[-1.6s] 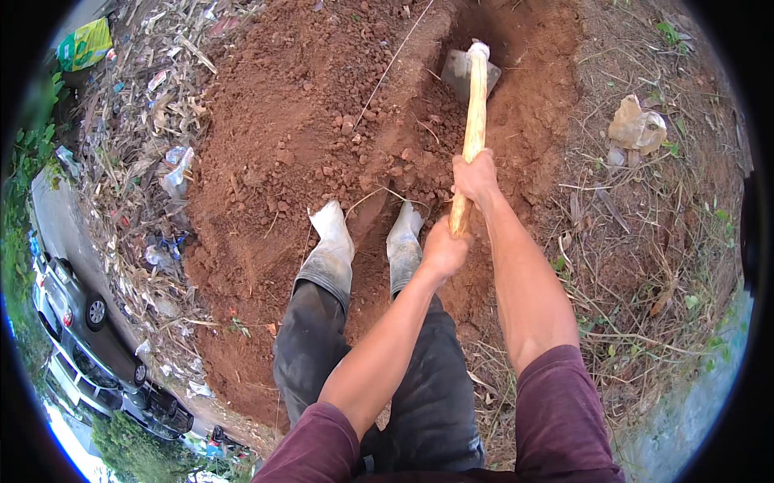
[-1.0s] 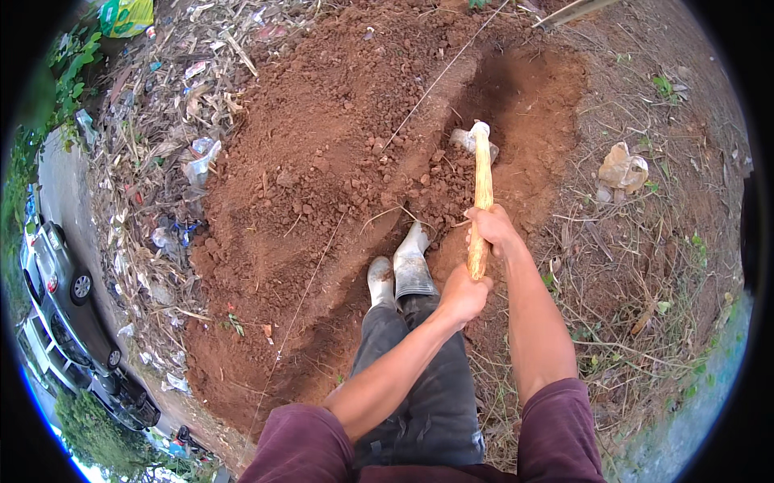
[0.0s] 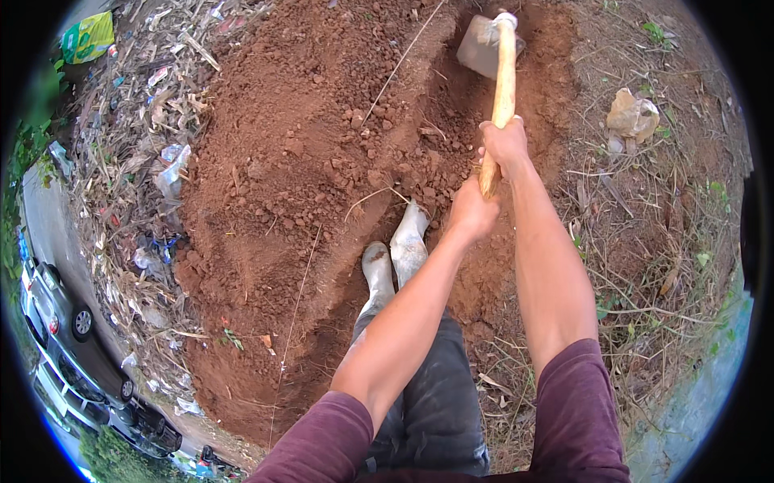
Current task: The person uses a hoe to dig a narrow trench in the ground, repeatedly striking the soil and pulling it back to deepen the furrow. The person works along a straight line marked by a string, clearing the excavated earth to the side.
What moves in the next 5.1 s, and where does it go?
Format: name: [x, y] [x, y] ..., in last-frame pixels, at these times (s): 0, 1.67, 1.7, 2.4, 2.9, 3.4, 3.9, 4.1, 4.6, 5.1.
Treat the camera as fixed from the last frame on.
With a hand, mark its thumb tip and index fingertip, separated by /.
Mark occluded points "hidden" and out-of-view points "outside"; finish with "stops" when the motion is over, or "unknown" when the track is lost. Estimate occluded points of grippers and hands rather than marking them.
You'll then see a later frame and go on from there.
hoe with wooden handle: [504, 87] [381, 233] [399, 219] [474, 179] [445, 248] [391, 287] [342, 263] [471, 185] [440, 222] [467, 241]
left hand: [490, 206]/[481, 197] [321, 411]/[312, 401] [331, 395]/[321, 385] [459, 296]/[454, 283] [456, 342]/[453, 340] [348, 406]/[344, 392] [292, 414]/[284, 401] [379, 338]/[373, 320] [413, 338]/[408, 323] [407, 376]/[398, 365]
right hand: [480, 129]/[499, 129] [318, 335]/[329, 332] [334, 314]/[346, 311] [455, 224]/[474, 220] [429, 273]/[439, 269] [355, 300]/[364, 298] [288, 346]/[307, 337] [412, 235]/[435, 227] [412, 279]/[435, 267] [432, 286]/[442, 281]

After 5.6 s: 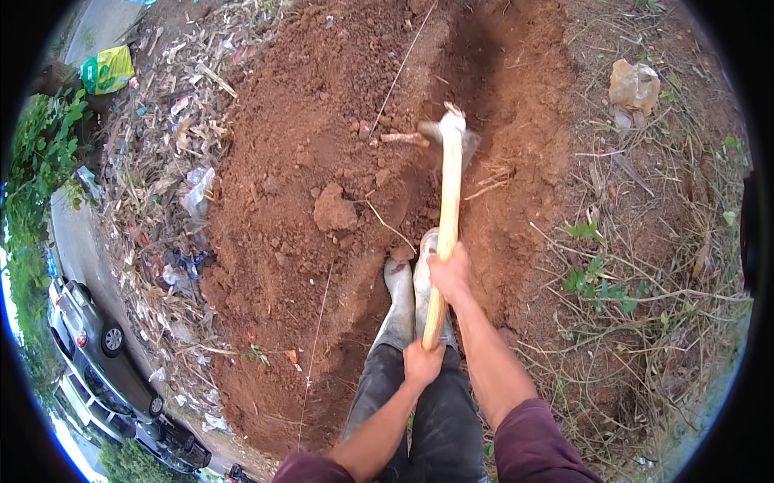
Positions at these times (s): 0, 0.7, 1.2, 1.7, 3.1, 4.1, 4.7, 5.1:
hoe with wooden handle: [450, 205] [496, 188] [480, 198] [465, 193] [543, 130] [496, 177] [519, 166] [453, 193]
left hand: [442, 339]/[433, 338] [435, 332]/[429, 325] [436, 340]/[430, 335] [443, 332]/[436, 331] [455, 274]/[449, 267] [447, 326]/[440, 320] [450, 316]/[444, 306] [446, 332]/[439, 328]
right hand: [435, 251]/[447, 243] [455, 244]/[466, 239] [448, 250]/[458, 243] [445, 239]/[454, 232] [489, 178]/[502, 171] [464, 231]/[474, 222] [474, 220]/[486, 211] [443, 242]/[451, 232]

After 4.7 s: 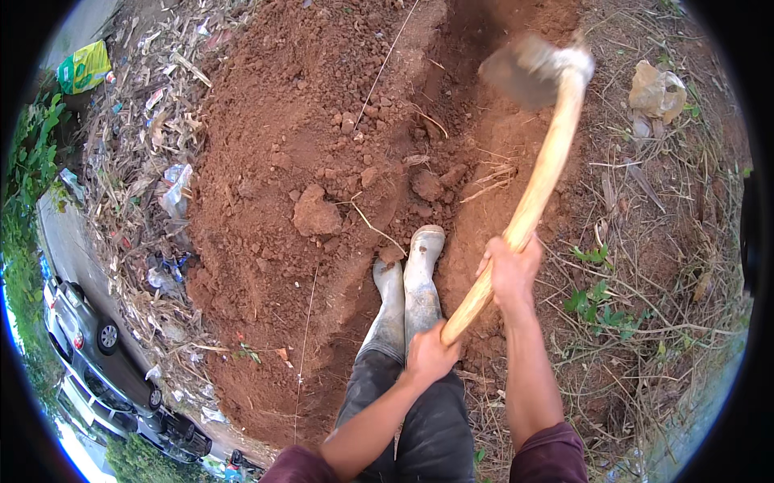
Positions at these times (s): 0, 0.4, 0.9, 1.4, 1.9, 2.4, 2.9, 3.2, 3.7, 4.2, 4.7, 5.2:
hoe with wooden handle: [544, 173] [466, 193] [517, 139] [595, 77] [570, 166] [466, 219] [496, 162] [563, 145] [504, 186] [494, 141] [597, 51] [547, 99]
left hand: [457, 331]/[450, 319] [451, 344]/[445, 337] [465, 291]/[457, 285] [483, 244]/[478, 232] [459, 340]/[453, 331] [450, 379]/[445, 373] [457, 280]/[451, 272] [463, 310]/[456, 301] [459, 328]/[451, 319] [468, 275]/[466, 269] [498, 186]/[495, 177] [483, 267]/[477, 250]
right hand: [490, 234]/[504, 223] [453, 249]/[462, 238] [483, 189]/[492, 186] [525, 131]/[537, 126] [492, 267]/[509, 256] [445, 296]/[458, 283] [472, 191]/[483, 189] [488, 234]/[504, 221] [470, 245]/[483, 236] [474, 180]/[483, 177] [537, 85]/[549, 83] [497, 171]/[509, 163]

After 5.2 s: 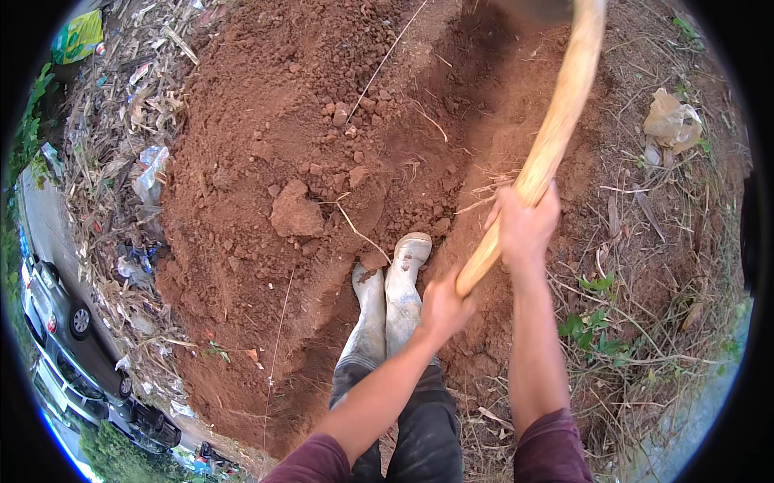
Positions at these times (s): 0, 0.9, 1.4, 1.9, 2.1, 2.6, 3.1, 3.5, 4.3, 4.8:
hoe with wooden handle: [562, 111] [511, 121] [636, 54] [585, 112] [619, 51] [510, 100] [511, 108] hidden [666, 74] [552, 106]
left hand: [472, 283]/[466, 264] [481, 246]/[473, 237] [505, 160]/[506, 151] [479, 263]/[475, 247] [505, 164]/[505, 153] [503, 232]/[498, 224] [484, 240]/[479, 214] [543, 143]/[532, 130] [501, 153]/[496, 144] [476, 245]/[474, 225]
right hand: [502, 183]/[515, 175] [492, 145]/[499, 143] [577, 66]/[584, 66] [525, 171]/[537, 165] [551, 77]/[564, 82] [480, 142]/[493, 139] [485, 155]/[497, 156] [601, 100]/[620, 105] [548, 97]/[562, 97] [501, 168]/[515, 167]

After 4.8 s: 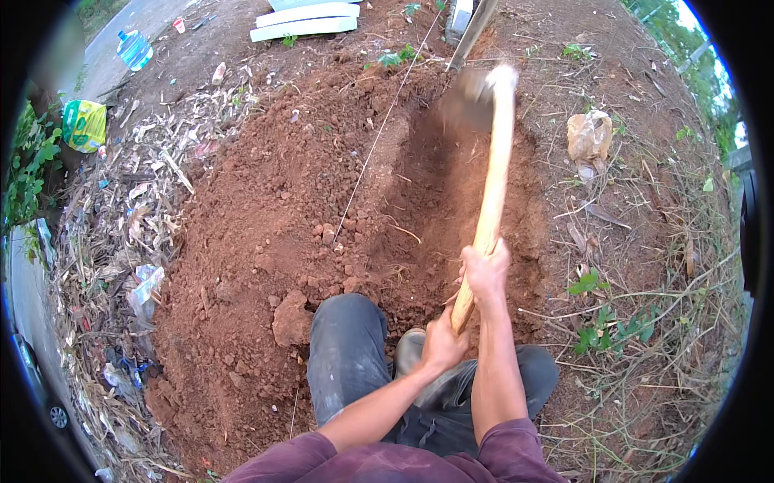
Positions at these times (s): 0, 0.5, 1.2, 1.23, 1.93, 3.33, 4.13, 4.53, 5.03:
hoe with wooden handle: [495, 181] [452, 184] [465, 212] [469, 226] [454, 234] [465, 190] [461, 197] [545, 102] [452, 219]
left hand: [471, 322]/[464, 307] [476, 287]/[472, 285] [469, 312]/[465, 303] [465, 333]/[461, 324] [466, 353]/[461, 342] [473, 292]/[469, 283] [474, 301]/[470, 295] [480, 254]/[477, 243] [458, 339]/[450, 327]
right hand: [472, 246]/[482, 242] [461, 222]/[469, 220] [458, 237]/[464, 232] [456, 262]/[460, 256] [447, 279]/[456, 272] [460, 222]/[466, 221] [451, 235]/[457, 234] [494, 172]/[505, 168] [442, 268]/[446, 269]

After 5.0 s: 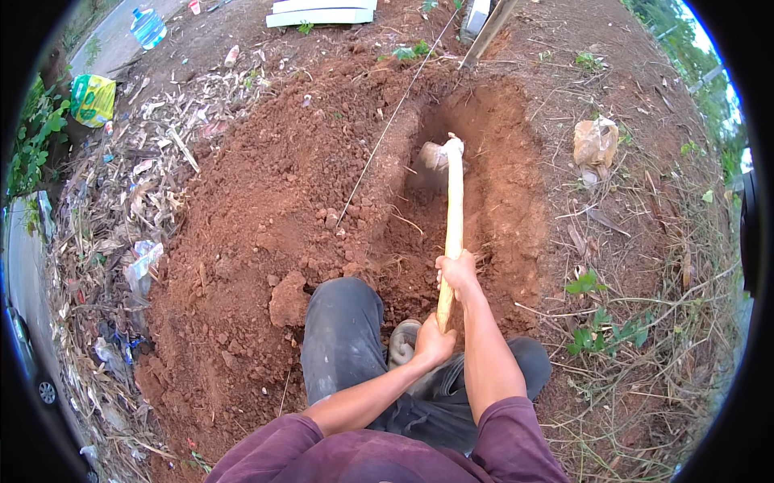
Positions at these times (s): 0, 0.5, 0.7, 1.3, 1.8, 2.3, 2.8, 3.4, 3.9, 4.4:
hoe with wooden handle: [455, 215] [495, 143] [464, 167] [463, 219] [460, 223] [465, 221] [435, 321] [425, 334] [434, 297] [460, 232]
left hand: [454, 333]/[446, 321] [478, 268]/[470, 254] [467, 263]/[463, 257] [469, 323]/[466, 319] [483, 310]/[482, 319] [486, 348]/[481, 342] [480, 450]/[472, 444] outside outside [464, 316]/[470, 337]
right hand: [442, 263]/[446, 264] [470, 194]/[484, 196] [455, 206]/[470, 206] [445, 262]/[464, 259] [447, 235]/[468, 220] [455, 242]/[472, 219] [424, 347]/[445, 325] [382, 359]/[399, 354] [366, 383]/[394, 362] [454, 274]/[475, 265]

